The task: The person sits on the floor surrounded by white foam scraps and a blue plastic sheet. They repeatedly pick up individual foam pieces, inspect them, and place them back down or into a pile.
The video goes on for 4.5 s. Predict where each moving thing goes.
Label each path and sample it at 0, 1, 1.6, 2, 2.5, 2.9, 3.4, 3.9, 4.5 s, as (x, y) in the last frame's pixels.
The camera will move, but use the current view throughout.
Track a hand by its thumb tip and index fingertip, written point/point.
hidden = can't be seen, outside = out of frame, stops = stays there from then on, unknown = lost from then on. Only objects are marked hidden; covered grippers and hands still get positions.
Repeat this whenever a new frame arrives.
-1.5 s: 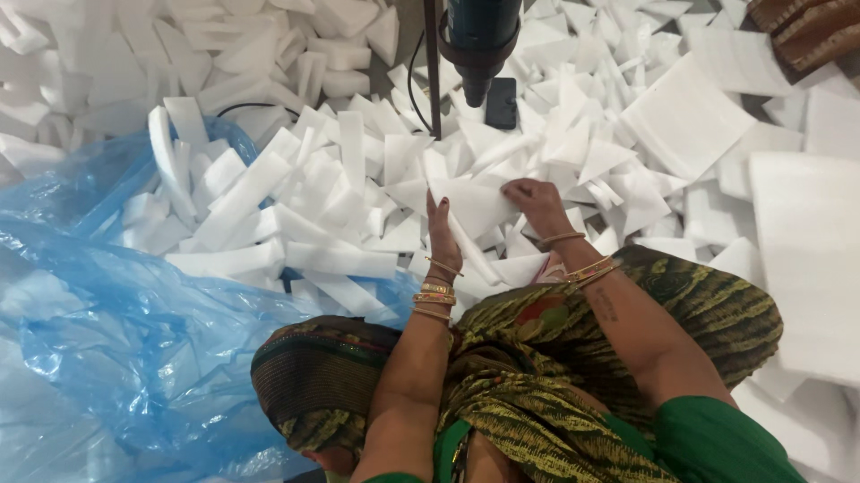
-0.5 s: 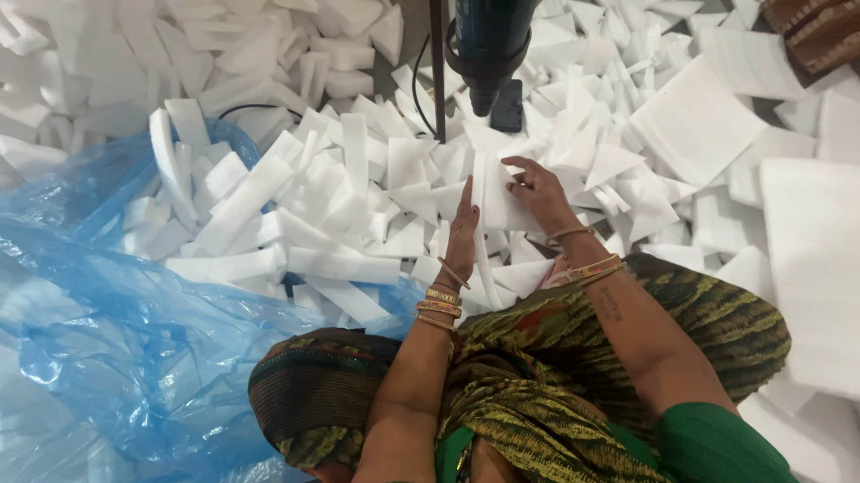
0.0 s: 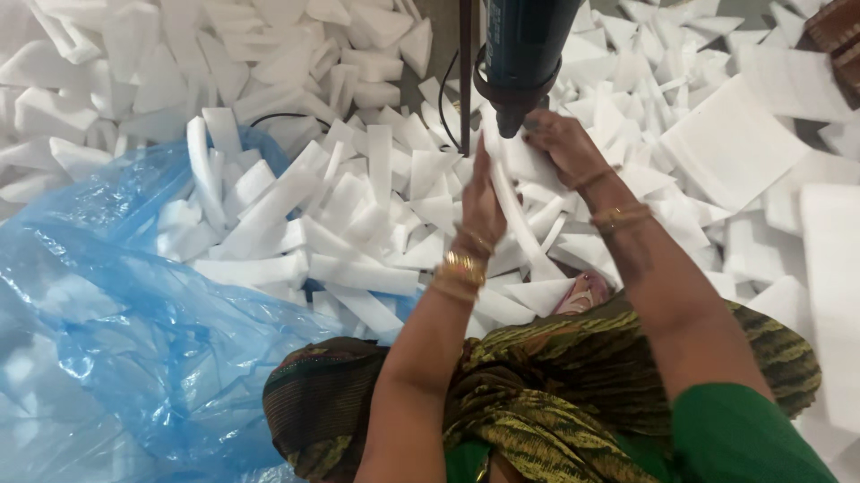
long white foam strip: (511, 208) (438, 247) (443, 231) (450, 230) (468, 244) (481, 239) (491, 200) (494, 251) (489, 269)
white foam triangle: (529, 161) (474, 258) (477, 266) (485, 267) (494, 285) (504, 282) (513, 240) (521, 272) (519, 282)
white foam triangle: hidden hidden (539, 219) (506, 204) (503, 236) (513, 226) (522, 180) (519, 212) (514, 226)
left hand: (494, 163)/(490, 136) (428, 228)/(425, 214) (445, 227)/(435, 213) (453, 222)/(443, 203) (466, 224)/(462, 201) (475, 221)/(478, 201) (483, 159)/(491, 148) (486, 211)/(485, 188) (495, 239)/(478, 207)
right hand: (528, 139)/(516, 121) (493, 263)/(479, 243) (547, 232)/(552, 227) (519, 216)/(518, 190) (508, 228)/(507, 206) (521, 215)/(515, 195) (528, 160)/(521, 147) (529, 195)/(521, 175) (519, 211)/(512, 194)

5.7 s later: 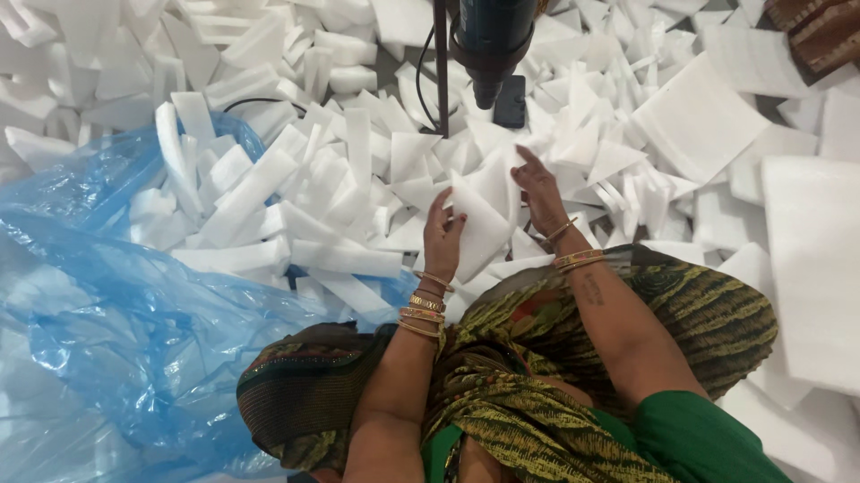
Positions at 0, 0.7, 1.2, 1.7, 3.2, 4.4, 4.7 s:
long white foam strip: (473, 225) (495, 215) (457, 148) (491, 230) (485, 227) (467, 164) (482, 201)
white foam triangle: (477, 225) (491, 223) (456, 154) (494, 230) (481, 231) (463, 169) (482, 201)
left hand: (466, 216)/(450, 186) (484, 210)/(475, 173) (447, 126)/(438, 91) (482, 213)/(475, 181) (482, 224)/(466, 177) (465, 151)/(450, 103) (478, 193)/(462, 146)
right hand: (512, 170)/(513, 149) (503, 165)/(489, 156) (475, 99)/(462, 90) (493, 178)/(474, 161) (499, 180)/(489, 169) (489, 107)/(476, 103) (488, 144)/(470, 131)

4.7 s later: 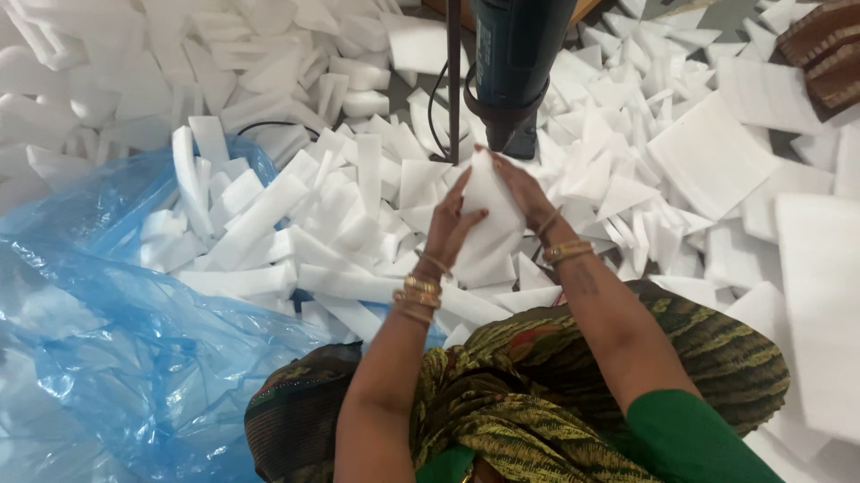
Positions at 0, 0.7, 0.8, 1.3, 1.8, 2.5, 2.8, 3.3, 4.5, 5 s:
long white foam strip: (489, 221) (482, 264) (478, 268) (442, 234) (456, 261) (499, 235) (513, 189) (528, 198) (493, 279) (486, 279)
white foam triangle: (489, 221) (484, 264) (481, 265) (444, 230) (459, 260) (501, 235) (516, 189) (530, 198) (493, 281) (486, 281)
left hand: (485, 214)/(470, 167) (477, 247)/(475, 210) (471, 244)/(475, 214) (365, 254)/(352, 240) (404, 233)/(407, 208) (446, 191)/(472, 175) (462, 140)/(490, 133) (478, 136)/(501, 132) (441, 225)/(451, 206) (434, 222)/(439, 199)
right hand: (497, 165)/(478, 151) (490, 210)/(475, 198) (489, 213)/(477, 203) (490, 208)/(486, 194) (464, 241)/(456, 223) (503, 217)/(496, 197) (520, 164)/(512, 146) (536, 162)/(526, 147) (484, 260)/(474, 235) (479, 263)/(467, 239)

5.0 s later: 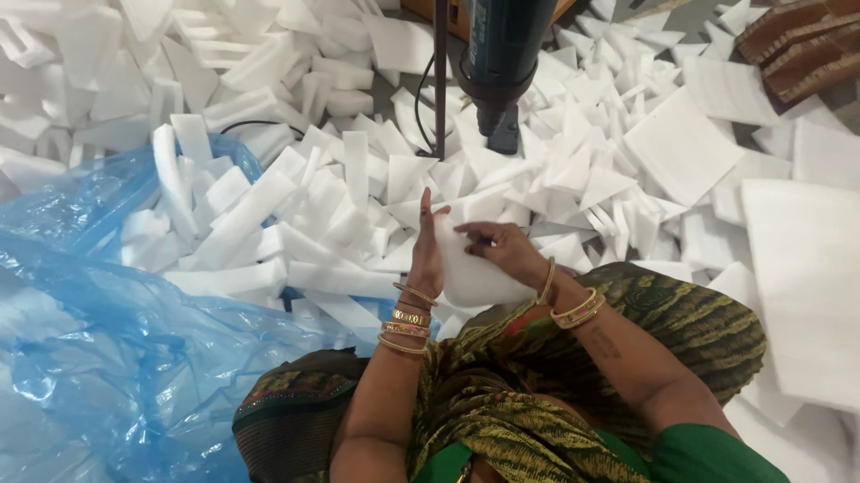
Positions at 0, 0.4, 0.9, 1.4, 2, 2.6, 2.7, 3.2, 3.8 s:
long white foam strip: (477, 266) (490, 258) (452, 236) (452, 222) (422, 278) hidden hidden hidden hidden
white foam triangle: (477, 268) (490, 260) (452, 236) (452, 222) (422, 278) hidden hidden hidden hidden
short white foam strip: hidden hidden hidden hidden hidden (442, 294) (442, 294) (442, 294) (454, 264)
left hand: (426, 210)/(430, 190) (450, 219)/(445, 190) (405, 207)/(421, 176) (427, 231)/(413, 201) (410, 259)/(408, 242) (144, 38)/(106, 18) (146, 28)/(94, 10) (343, 254)/(323, 245) (360, 258)/(343, 235)
right hand: (470, 251)/(458, 228) (482, 237)/(472, 215) (470, 257)/(456, 243) (466, 273)/(451, 266) (498, 302)/(489, 288) (488, 310)/(481, 296) (484, 306)/(475, 289) (462, 318)/(457, 282) (466, 283)/(472, 271)

